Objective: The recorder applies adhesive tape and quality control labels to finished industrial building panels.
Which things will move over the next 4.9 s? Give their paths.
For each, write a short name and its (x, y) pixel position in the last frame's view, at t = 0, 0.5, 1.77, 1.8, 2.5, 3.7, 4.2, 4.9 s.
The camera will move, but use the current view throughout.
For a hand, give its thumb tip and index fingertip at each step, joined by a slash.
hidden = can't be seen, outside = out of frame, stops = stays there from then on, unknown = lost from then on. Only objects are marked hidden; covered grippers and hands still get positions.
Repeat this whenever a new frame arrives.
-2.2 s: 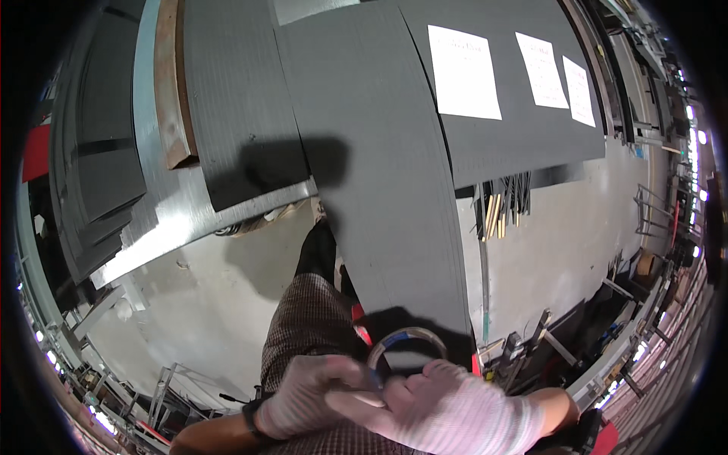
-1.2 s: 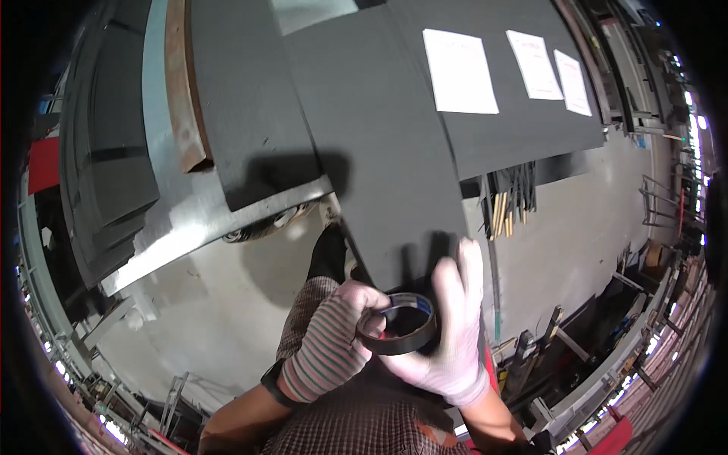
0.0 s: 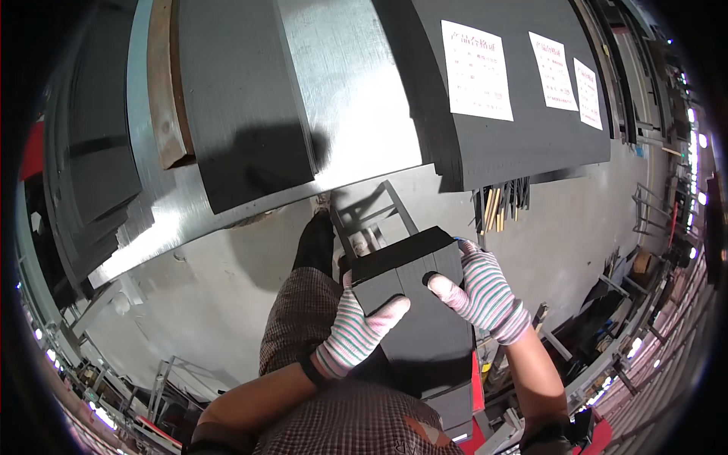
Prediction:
thin black tape roll: (460, 242) (519, 280) (495, 298) (499, 297) (487, 305) (471, 242) (444, 239) (444, 239)
left hand: (401, 312)/(379, 267) (325, 377)/(315, 375) (424, 443)/(431, 430) (423, 439)/(429, 427) (417, 445)/(422, 430) (353, 414)/(337, 414) (308, 377)/(308, 364) (373, 234)/(373, 215)
right hand: (429, 286)/(453, 245) (505, 339)/(515, 315) (484, 325)/(473, 306) (487, 322)/(478, 302) (460, 333)/(472, 310) (466, 255)/(459, 214) (366, 335)/(450, 282) (370, 330)/(451, 280)

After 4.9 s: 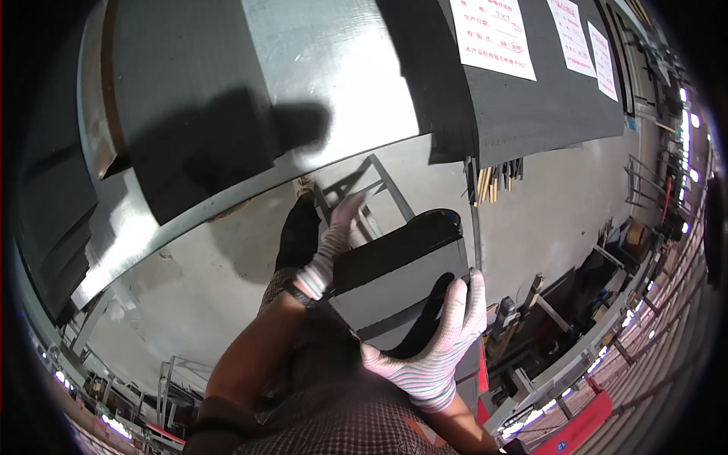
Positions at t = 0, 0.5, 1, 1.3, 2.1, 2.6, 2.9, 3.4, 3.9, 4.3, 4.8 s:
thin black tape roll: (444, 224) (301, 365) (503, 256) (490, 229) (414, 429) (163, 423) (130, 366) (509, 312) (492, 306) hidden hidden
black foam strip bundle: (400, 296) (400, 296) (400, 296) (400, 296) (211, 287) hidden hidden hidden hidden hidden hidden
rusty metal bar: (98, 85) (98, 85) (98, 85) (98, 85) (98, 85) (98, 85) (98, 85) hidden hidden outside outside
thin black foam sheet: (188, 91) (188, 91) (188, 91) (188, 91) (188, 91) (188, 91) (188, 91) outside outside outside outside
red-topped metal cart: (481, 370) (481, 370) (481, 370) (481, 370) (481, 370) (481, 370) (481, 370) (422, 319) (409, 302) (399, 317) (440, 303)
left hand: (364, 218)/(364, 195) (297, 352)/(293, 334) (421, 245)/(433, 242) (452, 269)/(470, 212) (193, 309)/(264, 283) (161, 278)/(200, 268) (229, 312)/(244, 308) outside outside outside (411, 77)/(402, 102)
right hand: (369, 337)/(466, 279) (366, 336)/(450, 280) (472, 286)/(468, 275) (479, 234)/(478, 228) (374, 447)/(406, 409) (166, 371)/(155, 332) (166, 337)/(161, 274) (491, 307)/(504, 291) (476, 304)/(484, 293) (454, 326)/(450, 329) (487, 304)/(483, 317)

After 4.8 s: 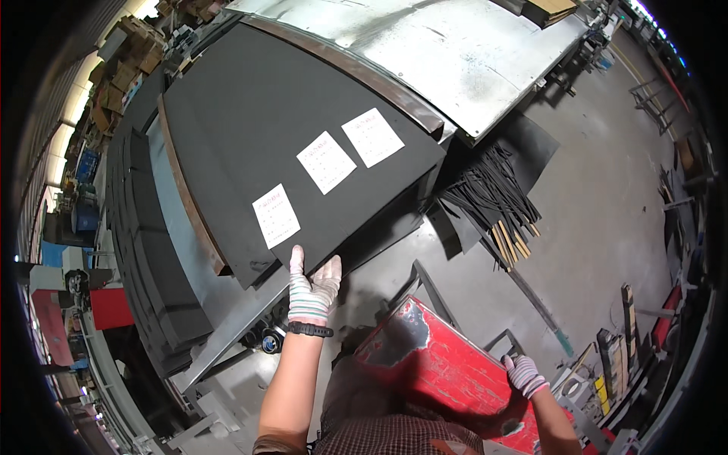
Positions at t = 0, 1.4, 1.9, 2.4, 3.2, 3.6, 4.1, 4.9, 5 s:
thin black tape roll: hidden (385, 322) (424, 267) (326, 370) (425, 246) (395, 264) (424, 259) (332, 321) (337, 320)
black foam strip bundle: (233, 136) (298, 224) stops
red-topped metal cart: (444, 370) (397, 376) stops
left hand: (295, 245)/(319, 251) (376, 385)/(363, 370) (360, 302)/(377, 302) (326, 364)/(336, 353) (348, 315)/(353, 295) (360, 354)/(342, 335) (365, 311)/(369, 312) (341, 320)/(353, 309) (347, 318)/(356, 307)
right hand: (504, 356)/(512, 370) (386, 366)/(370, 358) (419, 283)/(418, 260) (362, 341)/(363, 293) (419, 258)/(421, 260) (384, 313)/(386, 296) (418, 279)/(424, 263) (339, 350)/(331, 330) (348, 341)/(339, 320)

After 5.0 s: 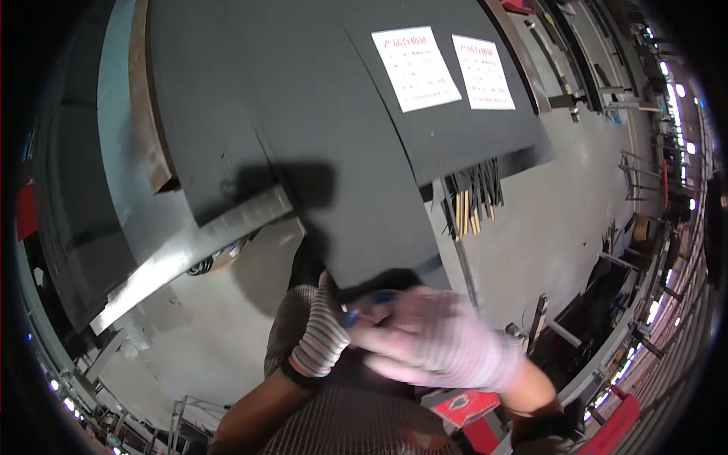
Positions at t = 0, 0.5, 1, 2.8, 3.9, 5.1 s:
thin black tape roll: (373, 307) (446, 200) (471, 222) (461, 235) (515, 263) hidden
black foam strip bundle: (347, 171) (368, 182) (430, 327) stops
left hand: (357, 287)/(359, 267) (352, 259)/(347, 233) (364, 313)/(340, 282) (402, 315)/(361, 242) (367, 319)/(314, 260) (76, 268)/(80, 264)
right hand: (390, 342)/(381, 310) (434, 229)/(436, 213) (453, 276)/(446, 246) (450, 236)/(448, 236) (491, 264)/(497, 234) (98, 326)/(85, 309)

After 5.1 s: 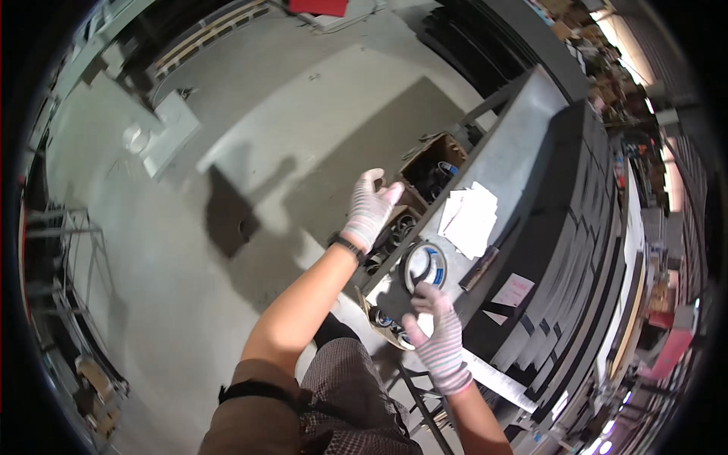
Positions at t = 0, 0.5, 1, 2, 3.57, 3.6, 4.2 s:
thick black tape roll: (424, 268) (469, 394) outside (527, 444) outside (533, 453) (506, 439)
black foam strip bundle: outside outside outside outside outside outside (491, 443)
left hand: (400, 187)/(384, 175) (469, 392)/(480, 369) outside/(513, 453) (518, 445)/(525, 438) outside outside (505, 433)/(505, 426)
right hand: (407, 320)/(422, 287) (463, 422)/(468, 413) outside outside/(525, 445) outside outside (488, 448)/(510, 438)

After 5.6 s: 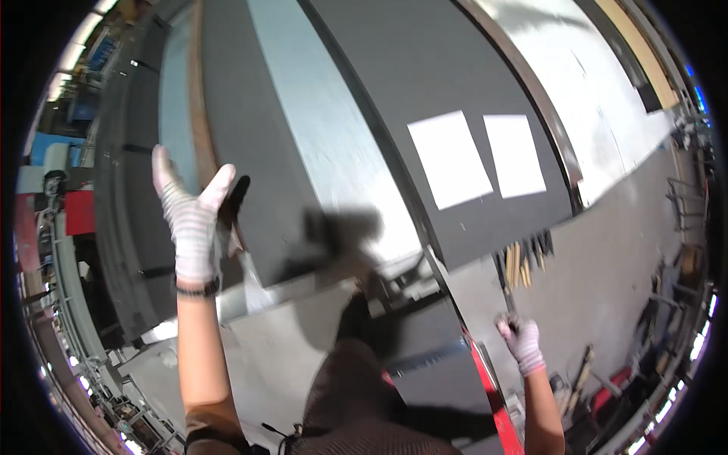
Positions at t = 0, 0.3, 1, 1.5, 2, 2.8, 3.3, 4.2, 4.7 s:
thick black tape roll: (508, 323) (521, 356) (501, 401) (509, 426) outside (283, 383) (503, 399) (557, 320) (554, 304)
black foam strip bundle: (438, 387) (438, 387) (438, 387) (455, 407) (346, 368) (153, 176) stops
black foam strip bundle: (409, 68) (409, 68) (409, 68) (409, 68) (409, 68) (409, 68) (409, 68) (459, 138) (485, 206)
white quality label: (449, 159) (449, 159) (449, 159) (449, 159) (449, 159) (449, 159) (449, 159) (509, 261) (514, 315)
rusty metal bar: (202, 131) (196, 102) (297, 140) stops
thin black foam sheet: (253, 148) (248, 106) (375, 159) stops
red-topped metal cart: (489, 392) (489, 392) (489, 392) (489, 392) (489, 392) (489, 392) (447, 392) (544, 395) (544, 395)
left hand: (226, 169)/(169, 149) (218, 150)/(184, 125) (305, 320)/(313, 299) (438, 399)/(437, 369) (395, 408)/(400, 386) (294, 362)/(321, 334) (449, 270)/(427, 248) (450, 308)/(444, 294) (477, 348)/(458, 323)
right hand: (498, 322)/(500, 325) (502, 349)/(500, 349) (464, 415)/(484, 387) (477, 447)/(496, 416) outside/(452, 438) (259, 379)/(281, 329) (493, 390)/(493, 395) (530, 328)/(526, 330) (513, 345)/(520, 318)

